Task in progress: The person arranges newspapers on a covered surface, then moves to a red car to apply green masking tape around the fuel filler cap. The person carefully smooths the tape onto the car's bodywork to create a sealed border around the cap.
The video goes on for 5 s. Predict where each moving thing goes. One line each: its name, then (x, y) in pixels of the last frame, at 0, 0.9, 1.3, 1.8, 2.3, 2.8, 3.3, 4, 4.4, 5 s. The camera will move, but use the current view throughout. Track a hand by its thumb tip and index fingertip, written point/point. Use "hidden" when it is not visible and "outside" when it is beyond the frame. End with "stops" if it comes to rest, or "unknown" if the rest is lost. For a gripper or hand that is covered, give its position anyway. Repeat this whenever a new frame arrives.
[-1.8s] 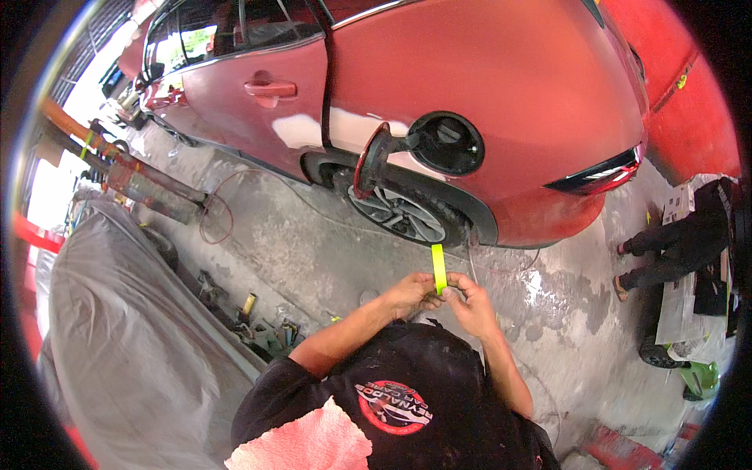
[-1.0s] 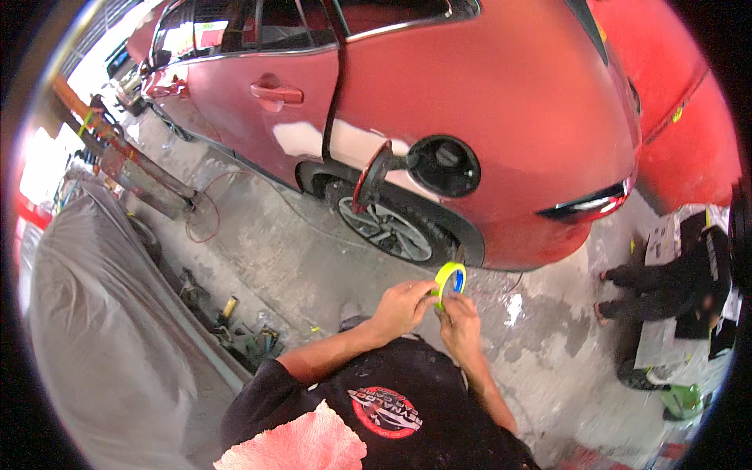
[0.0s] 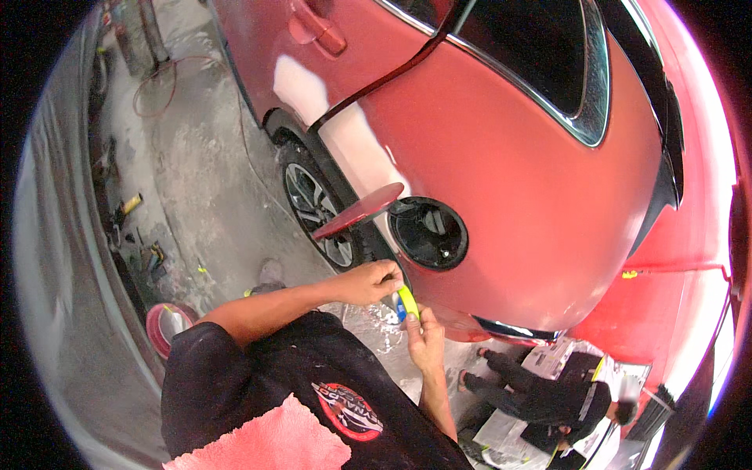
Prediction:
roll of green masking tape: (405, 307) (480, 290) (486, 277) (486, 281) (485, 282) (484, 281) (482, 280) (479, 290) (476, 292) (460, 287)
left hand: (401, 288)/(398, 285) (433, 220)/(429, 220) (445, 207)/(445, 206) (450, 204)/(448, 205) (449, 204)/(450, 206) (448, 204)/(442, 211) (445, 238)/(460, 222) (457, 230)/(461, 219) (449, 229)/(459, 221) (445, 232)/(458, 221)
right hand: (410, 314)/(408, 309) (475, 295)/(478, 289) (492, 276)/(492, 275) (493, 278)/(492, 279) (491, 282)/(489, 281) (489, 281)/(488, 280) (488, 279)/(487, 276) (493, 281)/(486, 278) (484, 284)/(480, 281) (464, 286)/(476, 272)

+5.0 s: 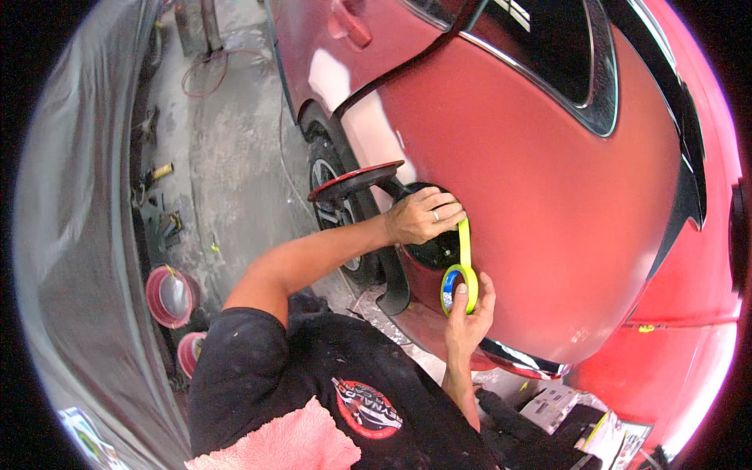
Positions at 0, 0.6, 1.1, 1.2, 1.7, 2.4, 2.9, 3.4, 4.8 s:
roll of green masking tape: (458, 290) (456, 293) (453, 295) (452, 294) (456, 286) (437, 280) (458, 289) (456, 280) (444, 280)
left hand: (449, 227)/(463, 216) (448, 232)/(464, 225) (447, 234)/(463, 228) (447, 234)/(464, 228) (428, 229)/(437, 220) (452, 230)/(463, 227) (450, 234)/(463, 228) (459, 237)/(462, 231) (451, 251)/(462, 246)
right hand: (462, 288)/(478, 277) (465, 287)/(477, 283) (466, 291)/(474, 288) (466, 290)/(473, 286) (463, 277)/(477, 278) (432, 270)/(454, 268) (450, 288)/(463, 276) (452, 285)/(464, 275) (439, 280)/(455, 272)

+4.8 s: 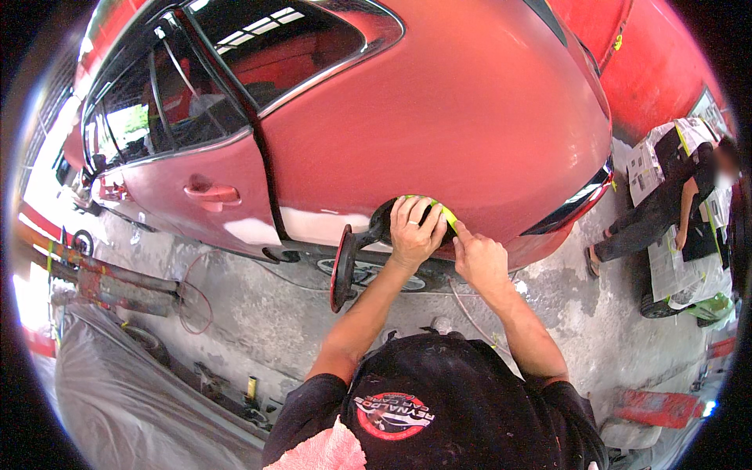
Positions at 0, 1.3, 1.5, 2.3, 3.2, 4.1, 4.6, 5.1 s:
roll of green masking tape: (461, 237) (462, 242) (461, 241) (448, 240) (444, 248) (449, 253) (452, 255) (445, 252)
left hand: (441, 217)/(440, 207) (443, 214)/(440, 208) (443, 214)/(440, 209) (415, 214)/(419, 205) (420, 231)/(428, 217) (414, 235)/(429, 211) (415, 245)/(432, 214) (396, 240)/(420, 210)
right hand: (458, 242)/(460, 223) (455, 247)/(454, 225) (455, 246)/(455, 222) (445, 246)/(453, 222) (438, 262)/(465, 232) (437, 274)/(469, 246) (445, 280)/(480, 255) (430, 267)/(461, 242)

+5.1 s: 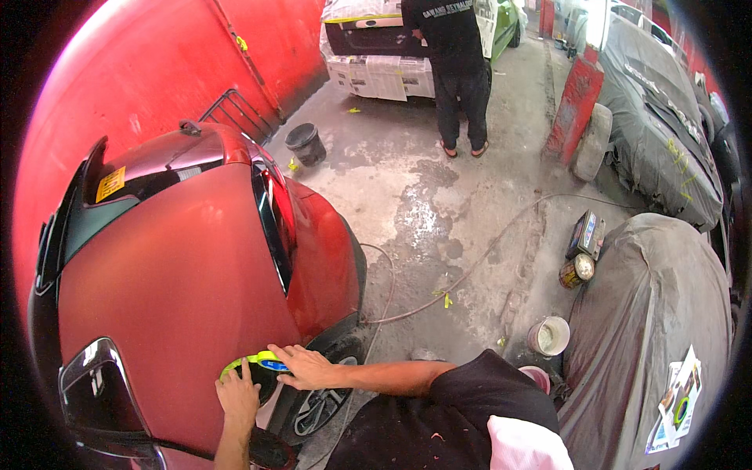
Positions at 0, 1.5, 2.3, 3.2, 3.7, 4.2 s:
roll of green masking tape: (275, 362) (287, 349) (289, 355) (287, 362) stops
left hand: (259, 389)/(242, 362) (251, 374)/(252, 354) (259, 376)/(258, 354) (260, 370)/(259, 351) (258, 368)/(259, 352) (261, 371)/(264, 355)
right hand: (282, 379)/(273, 345) (292, 356)/(273, 348) (295, 363)/(274, 351) (293, 370)/(274, 352) stops

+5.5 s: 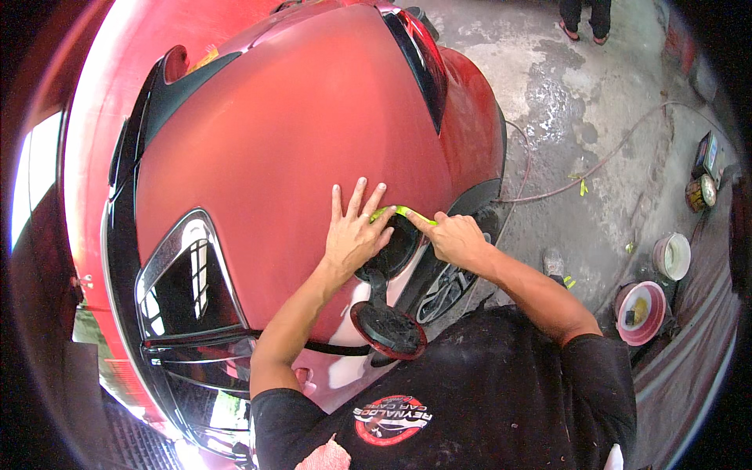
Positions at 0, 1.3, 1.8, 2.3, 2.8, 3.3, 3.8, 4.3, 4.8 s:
roll of green masking tape: (432, 226) (432, 234) (433, 230) (427, 239) (427, 233) (423, 235) (430, 236) (431, 237) (441, 254)
left hand: (390, 231)/(394, 209) (390, 237)/(405, 212) (392, 235)/(407, 212) (396, 237)/(408, 213) (397, 235)/(410, 213) stops
right hand: (435, 238)/(412, 211) (433, 249)/(424, 223) (430, 240)/(423, 216) (430, 238)/(422, 218) (428, 237)/(421, 217) (422, 245)/(418, 218) (427, 242)/(425, 211) (433, 233)/(429, 219) (440, 245)/(429, 228)

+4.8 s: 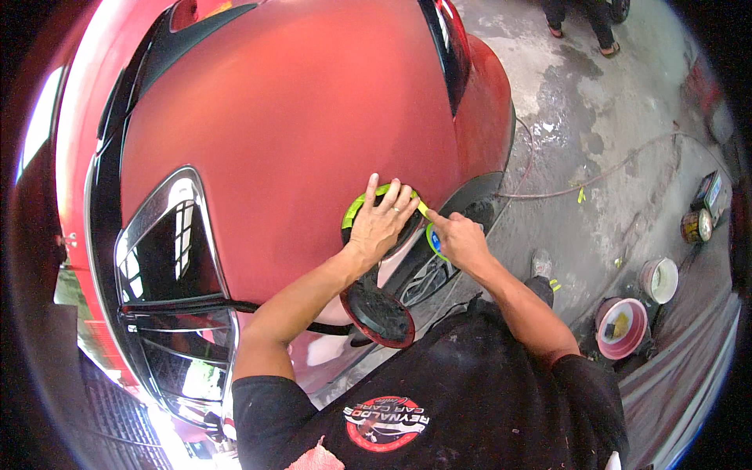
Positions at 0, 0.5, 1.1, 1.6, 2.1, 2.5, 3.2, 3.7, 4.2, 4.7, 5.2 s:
roll of green masking tape: (439, 241) (422, 246) (429, 242) (429, 243) (424, 255) (418, 256) (423, 252) (428, 240) (431, 259) (469, 278) (515, 272)
left hand: (402, 219)/(416, 197) (401, 218)/(416, 197) (417, 206)/(419, 163) (421, 212)/(425, 159) (417, 213)/(425, 159) (422, 217)/(429, 161) (415, 218)/(428, 160) (420, 204)/(432, 161) (426, 201)/(439, 165) (420, 209)/(436, 168) (425, 222)/(436, 183)
right hand: (440, 231)/(431, 212) (420, 229)/(420, 212) (426, 238)/(432, 212) (434, 233)/(432, 220) (422, 239)/(418, 227) (419, 243)/(415, 224) (421, 242)/(420, 227) (422, 243)/(424, 226) (424, 240)/(423, 232) (452, 265)/(444, 261) (514, 252)/(512, 246)

